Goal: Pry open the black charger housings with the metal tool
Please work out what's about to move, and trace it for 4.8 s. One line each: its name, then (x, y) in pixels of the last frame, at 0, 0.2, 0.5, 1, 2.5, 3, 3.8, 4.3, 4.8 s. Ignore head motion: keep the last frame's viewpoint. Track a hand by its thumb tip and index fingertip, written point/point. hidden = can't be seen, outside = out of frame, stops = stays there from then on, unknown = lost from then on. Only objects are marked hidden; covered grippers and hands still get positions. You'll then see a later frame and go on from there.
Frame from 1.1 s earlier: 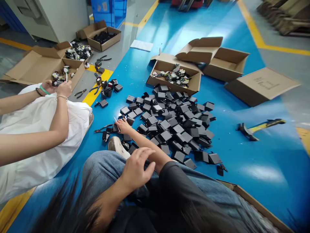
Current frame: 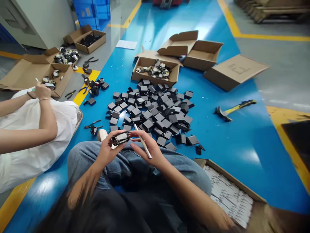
metal pry tool with blue end: (142, 140) (143, 141) (141, 142) (141, 143) (133, 139) (133, 137) (133, 147) (140, 136) (152, 140)
black charger housing: (121, 138) (121, 142) (121, 141) (123, 142) (97, 98) (89, 97) stops
black charger housing: (116, 95) (116, 95) (116, 95) (116, 95) (116, 95) (116, 95) (115, 95) (105, 109) (133, 137)
left hand: (125, 143)/(123, 132) (126, 146)/(124, 133) (126, 146)/(124, 134) (126, 147)/(124, 135) (101, 100)/(98, 100) (103, 101)/(101, 100) (116, 99)/(115, 94) (107, 118)/(105, 102) (134, 137)/(130, 126)
right hand: (131, 144)/(130, 133) (132, 145)/(130, 134) (131, 145)/(128, 135) (131, 146)/(127, 136) (133, 141)/(126, 137) (133, 137)/(127, 138) (129, 144)/(127, 143) (131, 139)/(131, 125) (138, 139)/(137, 123)

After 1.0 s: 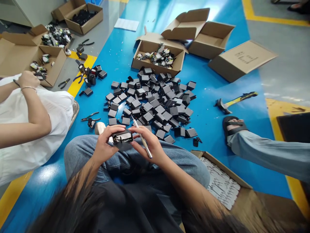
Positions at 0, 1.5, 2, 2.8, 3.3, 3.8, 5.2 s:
metal pry tool with blue end: (142, 138) (134, 133) (132, 131) (132, 140) (141, 130) (155, 135) (178, 149)
black charger housing: (123, 137) (93, 88) (85, 87) stops
black charger housing: (115, 85) (115, 85) (115, 85) (113, 85) (103, 101) (136, 132) (129, 129)
left hand: (126, 142)/(124, 130) (98, 90)/(95, 90) (101, 91)/(98, 91) (114, 89)/(114, 83) (105, 110)/(102, 92) (135, 131)/(131, 120) (134, 133)/(126, 121)
right hand: (131, 141)/(128, 131) (133, 135)/(126, 131) (133, 131)/(126, 132) (129, 138)/(126, 136) (131, 134)/(132, 118) (140, 135)/(139, 117) (157, 138)/(154, 138)

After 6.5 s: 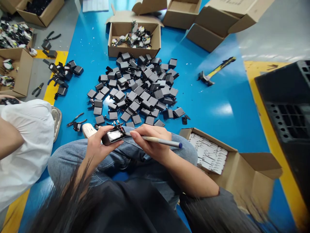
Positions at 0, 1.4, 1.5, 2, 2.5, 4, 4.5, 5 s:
metal pry tool with blue end: (155, 140) (152, 130) (152, 128) (148, 121) (151, 134) (162, 118) (163, 149) (157, 143)
black charger housing: (114, 135) (116, 137) (116, 138) (119, 138) (114, 133) (116, 134) (119, 139) (119, 140)
left hand: (121, 139)/(113, 128) (121, 141)/(116, 128) (122, 142)/(117, 129) (124, 145)/(120, 131) (119, 137)/(112, 125) (122, 139)/(116, 125) (124, 145)/(120, 129) (125, 146)/(123, 131)
right hand: (130, 131)/(134, 137) (131, 125)/(135, 138) (132, 122)/(137, 137) (131, 118)/(138, 134) (130, 126)/(133, 138) (143, 113)/(144, 129) (132, 144)/(130, 147) (129, 142)/(129, 143)

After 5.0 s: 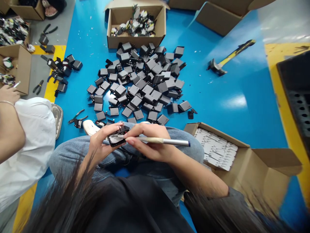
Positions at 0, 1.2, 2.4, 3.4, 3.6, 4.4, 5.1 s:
metal pry tool with blue end: (157, 140) (155, 144) (149, 143) (143, 143) (138, 144) (141, 127) (150, 134)
left hand: (124, 143)/(121, 127) (123, 141)/(122, 127) (120, 139)/(121, 125) (118, 136)/(120, 124) (118, 135)/(119, 124) (123, 137)/(119, 124) (120, 135)/(118, 122)
right hand: (126, 140)/(126, 141) (123, 140)/(127, 141) (120, 137)/(125, 139) (117, 135)/(122, 139) (116, 134)/(121, 138) (118, 129)/(123, 133) (123, 130)/(125, 133)

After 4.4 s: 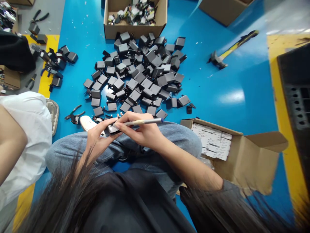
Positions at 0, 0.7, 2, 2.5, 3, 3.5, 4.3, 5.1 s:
metal pry tool with blue end: (139, 122) (149, 129) (141, 130) (148, 125) (149, 112) (129, 114) (128, 121) (125, 124)
black charger housing: (114, 128) (113, 127) (112, 128) (111, 124) (107, 122) (111, 122) (69, 91) hidden
left hand: (121, 132)/(116, 119) (117, 130)/(115, 117) (117, 130)/(116, 118) (117, 129)/(108, 116) (116, 126)/(105, 114) (115, 127)/(109, 112) (72, 91)/(68, 89) (94, 85)/(90, 80)
right hand: (115, 125)/(121, 128) (120, 126)/(123, 128) (115, 129)/(118, 132) (118, 126)/(119, 129) (132, 104)/(123, 106) (115, 114)/(112, 110) (119, 117)/(115, 116) (118, 119)/(114, 119)

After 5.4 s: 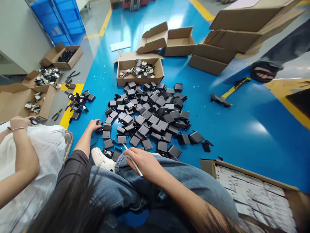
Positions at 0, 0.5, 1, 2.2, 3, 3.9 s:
metal pry tool with blue end: (133, 161) (135, 154) (138, 164) (158, 174) (178, 206) (165, 187)
black charger housing: (99, 124) (102, 127) (114, 176) (112, 172) (115, 174) (120, 177)
left hand: (101, 121)/(99, 120) (99, 117)/(102, 119) (94, 150)/(112, 145) (120, 170)/(117, 148) (126, 174)/(121, 153) (129, 177)/(124, 157)
right hand: (127, 157)/(123, 155) (124, 154)/(121, 141) (121, 180)/(122, 152) (146, 167)/(137, 150) (145, 186)/(138, 184) (137, 172)/(135, 175)

